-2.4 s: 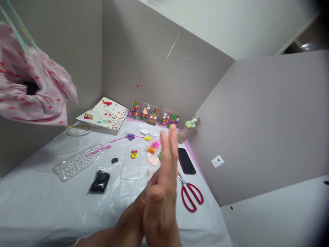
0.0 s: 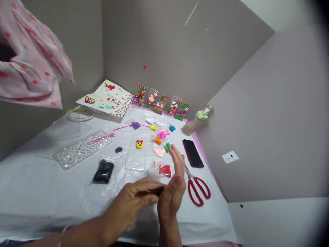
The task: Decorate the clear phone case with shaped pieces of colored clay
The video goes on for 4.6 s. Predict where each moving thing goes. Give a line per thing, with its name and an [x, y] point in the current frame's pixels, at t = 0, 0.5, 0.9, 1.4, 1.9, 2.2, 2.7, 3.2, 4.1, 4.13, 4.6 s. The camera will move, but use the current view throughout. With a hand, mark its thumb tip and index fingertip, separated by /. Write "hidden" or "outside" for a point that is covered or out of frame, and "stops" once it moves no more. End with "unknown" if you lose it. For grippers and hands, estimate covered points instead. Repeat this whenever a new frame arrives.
clear phone case with yellow clay face: [137, 153] [137, 153] [137, 153] [137, 153] [136, 154] [136, 153] [137, 148] [147, 130] [143, 129] stops
black clay strip: [160, 191] [138, 158] [137, 162] [137, 162] [135, 162] [134, 161] [136, 154] [144, 142] [139, 141] stops
left hand: [161, 196]/[167, 190] [137, 158]/[141, 154] [130, 160]/[133, 163] [130, 161]/[130, 164] [124, 169]/[125, 160] [123, 167]/[128, 157] [125, 161]/[130, 150] [128, 136]/[128, 133] [138, 140]/[137, 141] stops
right hand: [180, 174]/[170, 149] [143, 160]/[141, 160] [143, 163]/[139, 162] [144, 164]/[140, 163] [138, 171]/[144, 153] [139, 169]/[144, 151] [140, 157]/[146, 147] [145, 146]/[148, 136] [138, 140]/[143, 134] [138, 141]/[143, 134] [139, 140]/[143, 137]

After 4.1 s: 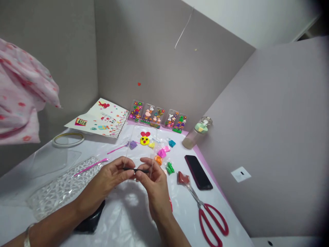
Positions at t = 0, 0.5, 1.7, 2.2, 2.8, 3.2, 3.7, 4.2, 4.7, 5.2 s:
left hand: [135, 168]/[134, 169] [136, 171]/[135, 172] [135, 174]/[134, 171] [134, 168]/[135, 171] [135, 173]/[131, 169] [131, 167]/[136, 165] [130, 166]/[132, 164] [133, 169]/[129, 167] [133, 170]/[131, 166] [133, 170]/[130, 162]
right hand: [135, 172]/[141, 160] [136, 171]/[141, 164] [136, 173]/[142, 163] [135, 174]/[142, 163] [136, 172]/[141, 163] [141, 170]/[145, 161] [141, 171]/[144, 161] [135, 175]/[141, 163] [135, 174]/[140, 166] [142, 168]/[141, 165]

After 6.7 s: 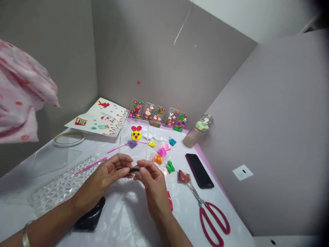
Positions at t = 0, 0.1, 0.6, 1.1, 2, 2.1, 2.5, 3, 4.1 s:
clear phone case with yellow clay face: [134, 147] [134, 147] [134, 148] [133, 145] [135, 148] [134, 147] [139, 147] [139, 146] [144, 144]
left hand: [131, 166]/[132, 162] [132, 166]/[133, 163] [133, 167]/[132, 164] [131, 164]/[130, 161] [132, 167]/[132, 165] [132, 167]/[132, 165] [135, 172]/[134, 164] [134, 171]/[132, 166] [132, 165]/[130, 169]
right hand: [139, 167]/[138, 163] [135, 170]/[138, 165] [135, 170]/[139, 164] [137, 168]/[139, 162] [133, 172]/[138, 165] [132, 173]/[138, 164] [135, 170]/[141, 164] [135, 170]/[140, 166] [140, 167]/[145, 163]

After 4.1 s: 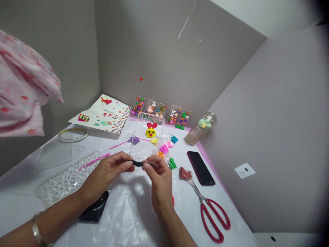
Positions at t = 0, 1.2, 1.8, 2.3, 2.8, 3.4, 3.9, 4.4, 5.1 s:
clear phone case with yellow clay face: [147, 141] [146, 141] [146, 141] [140, 142] [141, 144] [137, 141] [136, 141] [128, 144] [123, 143]
left hand: [134, 161]/[133, 165] [135, 162]/[135, 165] [134, 161]/[134, 168] [139, 168]/[136, 169] [138, 165]/[137, 169] [136, 164]/[135, 167] [135, 161]/[134, 163] [139, 166]/[136, 171] [136, 165]/[135, 167]
right hand: [143, 163]/[148, 160] [143, 163]/[147, 160] [144, 162]/[148, 160] [140, 164]/[143, 162] [136, 168]/[142, 164] [138, 166]/[141, 163] [145, 161]/[142, 161] [136, 167]/[137, 166] [137, 167]/[136, 165]

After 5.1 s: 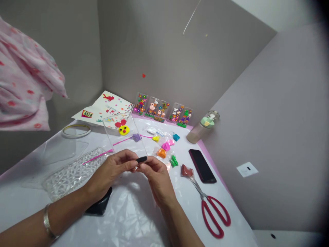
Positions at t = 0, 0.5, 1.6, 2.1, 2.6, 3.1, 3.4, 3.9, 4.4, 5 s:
clear phone case with yellow clay face: [126, 139] [127, 179] [128, 194] [128, 192] [126, 192] [127, 191] [128, 191] [127, 191] [128, 190] [127, 194]
black clay strip: [139, 161] [162, 167] [138, 164] stops
left hand: [139, 161]/[138, 163] [140, 170]/[142, 170] [139, 165]/[137, 164] [138, 162]/[137, 158] [138, 163]/[137, 158] [138, 164]/[137, 160] [137, 162]/[136, 162] [136, 164]/[135, 162] [134, 154]/[134, 160] [137, 163]/[135, 166]
right hand: [140, 163]/[140, 162] [162, 154]/[157, 159] [138, 164]/[136, 171] [140, 162]/[139, 169] [138, 164]/[137, 170] [139, 163]/[137, 170] [139, 163]/[139, 169] [139, 163]/[139, 169] [140, 162]/[140, 169] [137, 164]/[137, 170]

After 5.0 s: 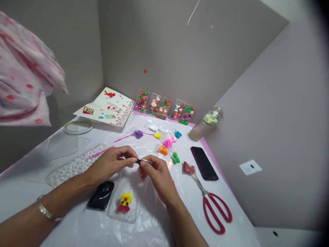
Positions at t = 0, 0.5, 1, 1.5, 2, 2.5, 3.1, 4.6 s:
clear phone case with yellow clay face: [129, 189] [126, 189] [126, 190] [126, 192] [126, 193] [126, 195] [125, 197] [130, 187]
black clay strip: [139, 161] [138, 161] [136, 162] [134, 161] [133, 162] [133, 163] [133, 165] [133, 157]
right hand: [139, 161]/[139, 166] [137, 165]/[138, 164] [136, 168]/[137, 165] [135, 168]/[136, 166] [134, 171]/[134, 169] [133, 172]/[133, 171] [133, 173]/[133, 172] [146, 156]/[141, 161]

